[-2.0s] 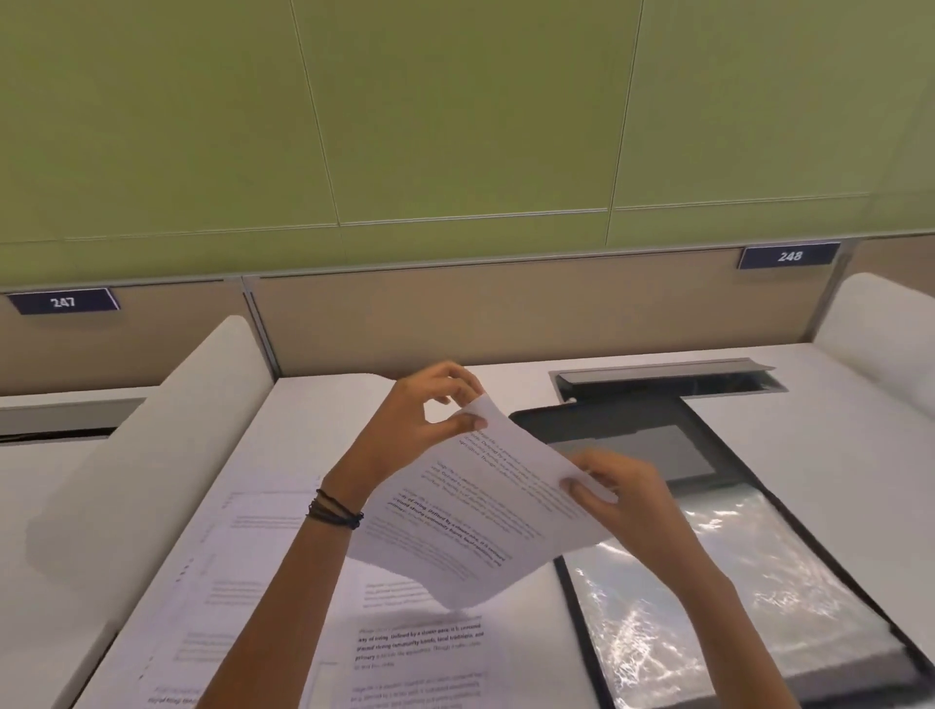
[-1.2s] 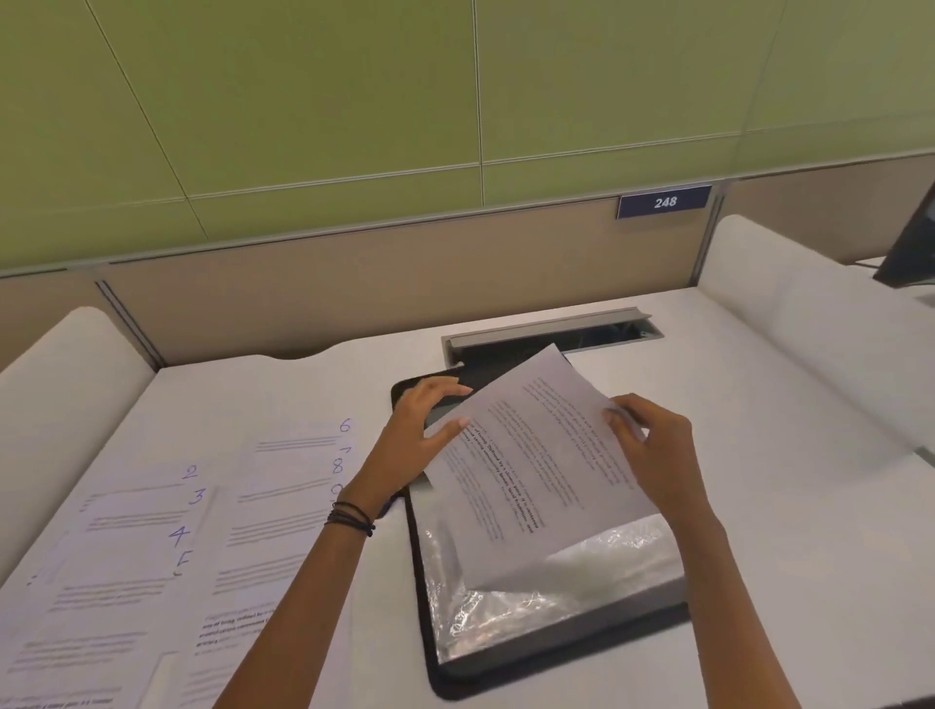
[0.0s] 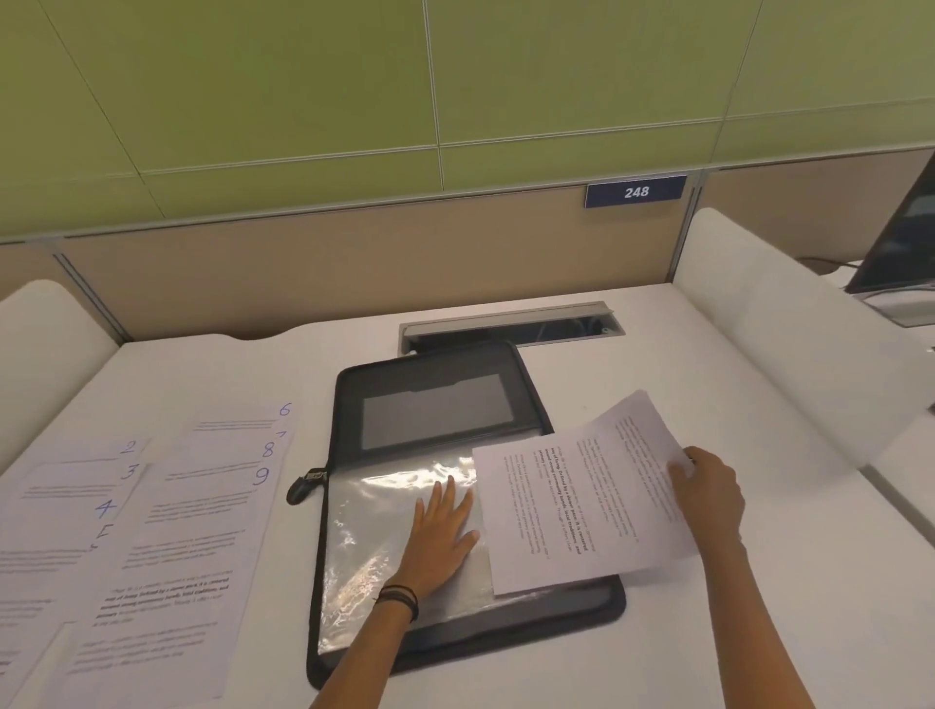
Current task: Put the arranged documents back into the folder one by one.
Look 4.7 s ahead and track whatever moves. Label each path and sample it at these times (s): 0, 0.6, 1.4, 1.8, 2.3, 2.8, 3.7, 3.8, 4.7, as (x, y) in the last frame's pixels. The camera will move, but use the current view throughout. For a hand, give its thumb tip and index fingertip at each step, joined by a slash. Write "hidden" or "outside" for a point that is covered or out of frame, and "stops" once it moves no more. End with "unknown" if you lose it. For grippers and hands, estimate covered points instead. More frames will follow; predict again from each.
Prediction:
printed sheet numbered 1: (581, 500) (679, 459) (672, 460) (657, 502) (656, 504) (653, 505) (657, 492) (656, 487) (638, 492)
left hand: (484, 531)/(468, 479) (574, 505)/(538, 461) (551, 488)/(531, 462) (563, 487)/(560, 460) (559, 472)/(549, 476) (547, 464)/(546, 448) (540, 432)/(538, 421) (539, 433)/(539, 422) (516, 491)/(525, 472)
right hand: (681, 464)/(675, 471) (788, 466)/(790, 484) (776, 462)/(766, 473) (739, 488)/(779, 467) (602, 451)/(602, 427) (568, 429)/(566, 426) (533, 441)/(541, 449) (530, 442)/(543, 448) (519, 433)/(547, 404)

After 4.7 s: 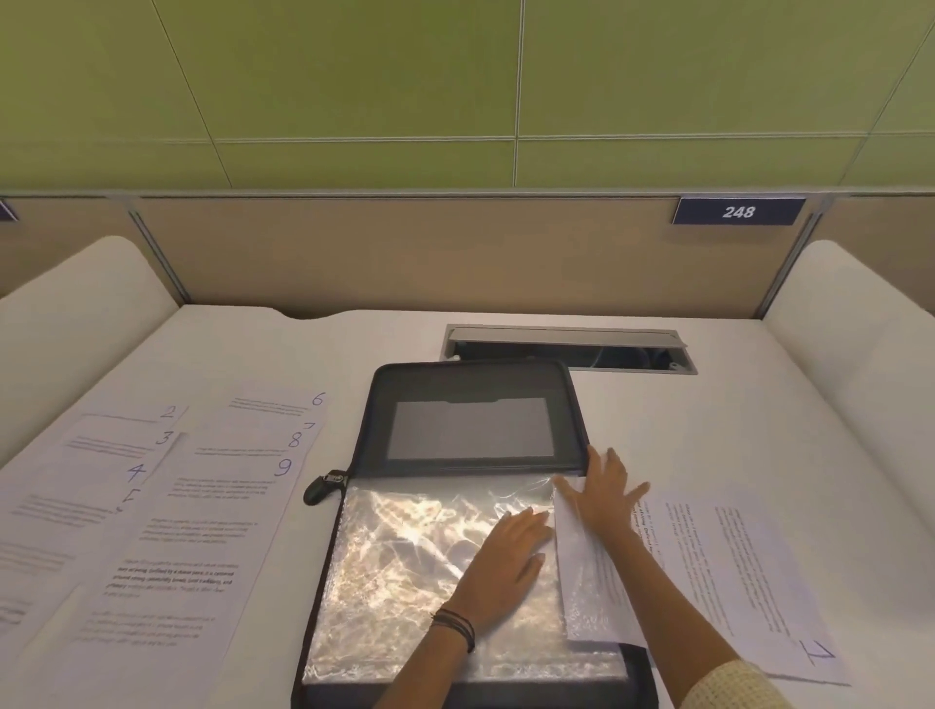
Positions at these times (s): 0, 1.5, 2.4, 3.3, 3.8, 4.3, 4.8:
printed sheet numbered 1: (687, 573) (675, 562) (603, 549) (589, 543) (514, 549) (469, 547) (470, 545)
left hand: (543, 545)/(556, 523) (334, 544)/(336, 529) (329, 544)/(331, 532) (328, 548)/(332, 527) (328, 551)/(327, 539) (334, 539)/(338, 530) (334, 538)/(338, 519)
right hand: (555, 473)/(593, 444) (745, 568)/(786, 562) (693, 530)/(712, 517) (695, 545)/(680, 542) (615, 538)/(613, 549) (564, 529)/(575, 553) (566, 496)/(559, 529)

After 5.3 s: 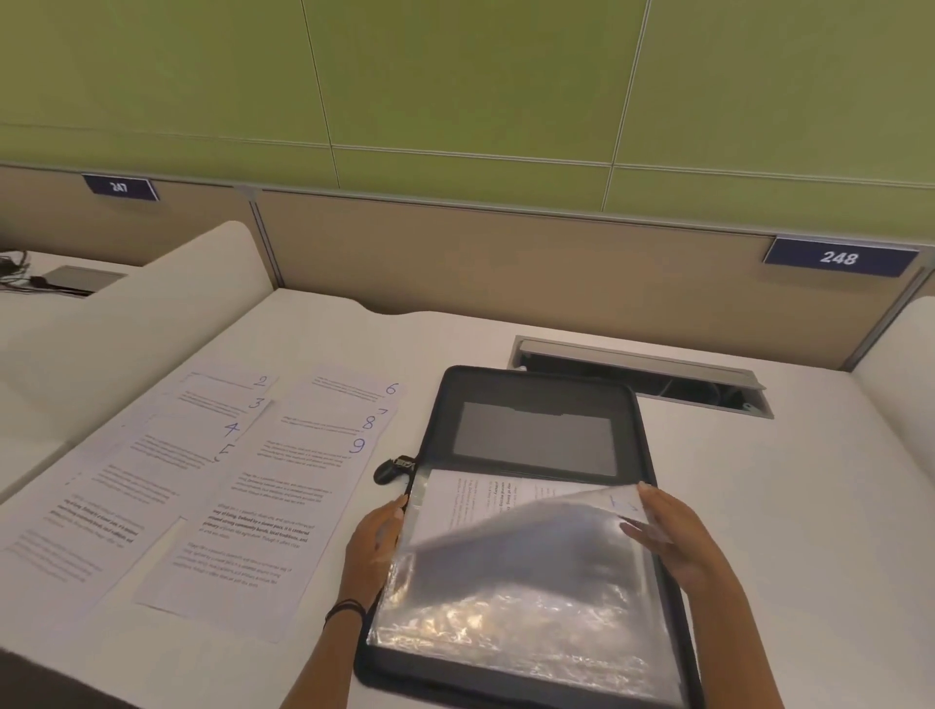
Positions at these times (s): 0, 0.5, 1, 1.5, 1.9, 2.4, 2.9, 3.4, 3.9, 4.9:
printed sheet numbered 1: (511, 504) (549, 422) (550, 432) stops
printed sheet numbered 2: (222, 379) (222, 379) (222, 379) (222, 379) (222, 379) (222, 379) (222, 379) (213, 373) (180, 349) (233, 351)
black zip folder with clear sleeves: (532, 522) (534, 520) (552, 510) (571, 507) stops
left hand: (402, 519)/(409, 500) (404, 510)/(405, 503) (402, 510)/(408, 497) (315, 477)/(332, 468) (161, 436)/(171, 427) (122, 427)/(116, 419) (140, 412)/(124, 412) (123, 397)/(122, 402) (118, 338)/(119, 341) (168, 301)/(170, 301)
right hand: (636, 489)/(624, 495) (659, 455)/(633, 440) (614, 462)/(570, 449) (415, 453)/(442, 435) (289, 450)/(295, 430) (171, 468)/(194, 457) (207, 489)/(200, 474) (217, 486)/(202, 473) (211, 483)/(200, 469) (338, 397)/(366, 367)

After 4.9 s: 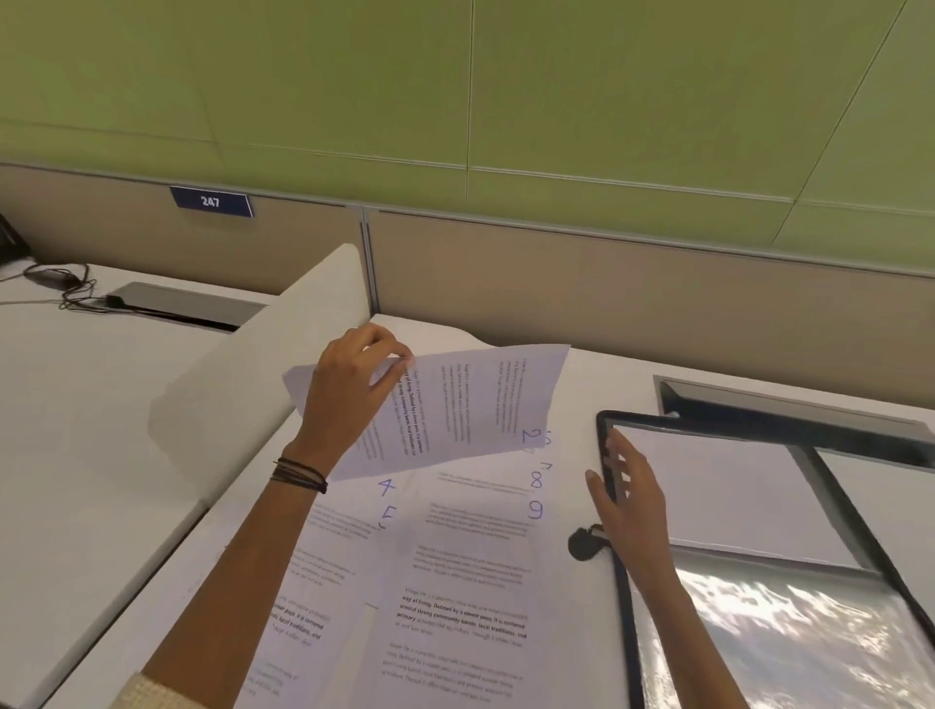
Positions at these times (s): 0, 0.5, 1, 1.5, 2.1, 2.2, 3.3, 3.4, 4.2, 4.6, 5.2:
printed sheet numbered 2: (435, 409) (548, 429) (687, 481) (787, 563) (899, 638) (909, 643) outside outside outside outside outside
left hand: (403, 360)/(397, 358) (544, 372)/(528, 372) (710, 429)/(676, 426) (788, 491)/(784, 495) (874, 547)/(871, 549) (886, 553)/(878, 542) outside outside (926, 703)/outside outside outside
right hand: (580, 472)/(604, 435) (668, 479)/(718, 423) (865, 513)/(851, 516) outside outside outside outside outside outside/(932, 604) outside outside/(918, 632)

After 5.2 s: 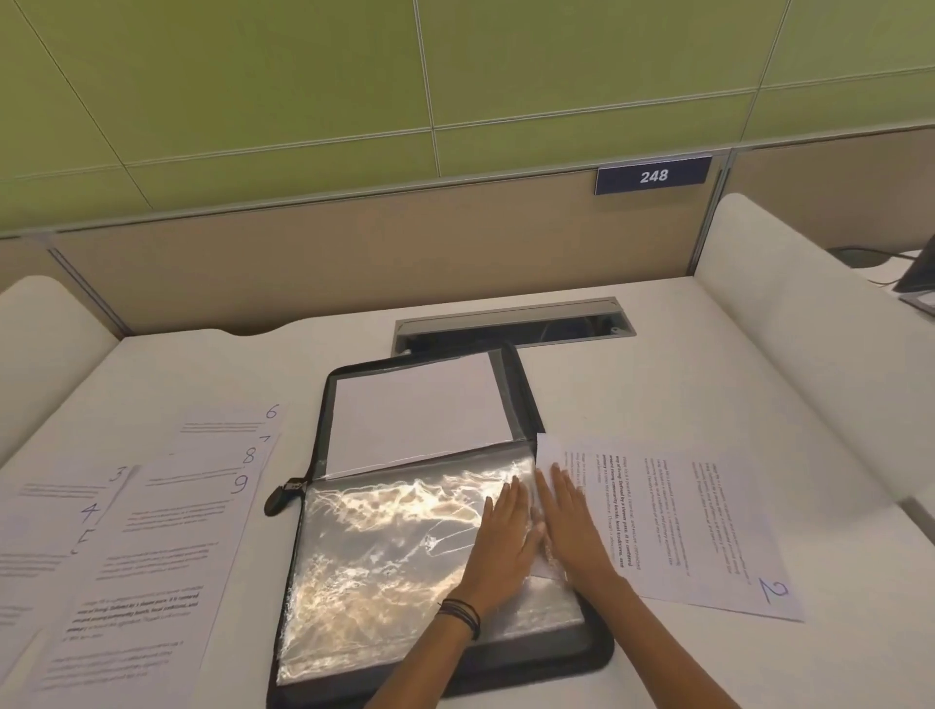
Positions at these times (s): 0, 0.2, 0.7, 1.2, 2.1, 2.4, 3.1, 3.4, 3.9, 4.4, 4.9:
printed sheet numbered 2: (662, 523) (662, 521) (660, 521) (665, 530) (662, 511) (653, 518) (645, 516) (646, 516) (633, 514) (564, 517) (509, 527)
left hand: (545, 522)/(522, 476) (556, 520)/(531, 470) (564, 529)/(552, 478) (560, 508)/(532, 462) (556, 506)/(530, 448) (564, 520)/(542, 457) (542, 533)/(534, 481) (486, 510)/(479, 470) (312, 535)/(299, 520) (307, 534)/(305, 518) (302, 531)/(304, 510)
right hand: (545, 492)/(541, 475) (542, 501)/(536, 487) (545, 470)/(556, 415) (550, 444)/(535, 442) (522, 461)/(526, 443) (515, 452)/(528, 427) (639, 465)/(636, 444) (680, 495)/(694, 479) (686, 482)/(722, 476) (637, 470)/(650, 468) (591, 476)/(601, 492)

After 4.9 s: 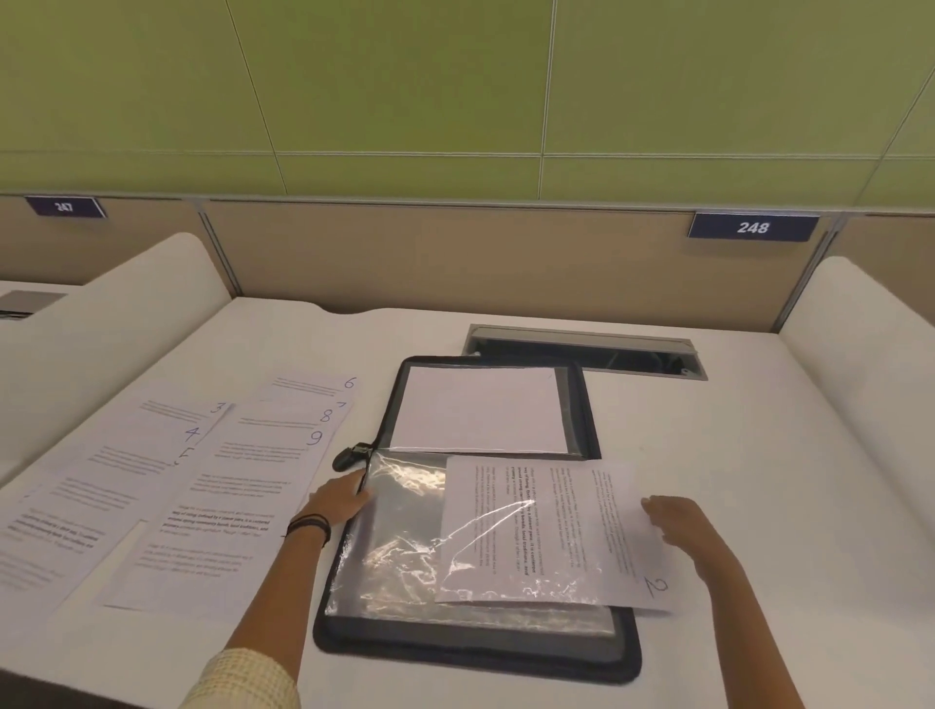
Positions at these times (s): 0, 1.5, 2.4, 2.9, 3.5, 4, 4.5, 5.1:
printed sheet numbered 2: (552, 531) (486, 522) (493, 432) (498, 407) (512, 419) stops
black zip folder with clear sleeves: (482, 497) (484, 498) (489, 500) (497, 492) (519, 477) stops
left hand: (364, 489)/(367, 472) (348, 496)/(354, 470) (409, 457)/(420, 439) (422, 437)/(424, 418) (276, 449)/(284, 432) (158, 458)/(169, 441) (57, 470)/(67, 453) (70, 462)/(55, 458)
right hand: (642, 501)/(651, 518) (571, 503)/(572, 511) (609, 421)/(610, 418) (593, 455)/(582, 450) (451, 441)/(456, 444) (355, 454)/(360, 449) (252, 446)/(253, 436) (140, 504)/(141, 478)

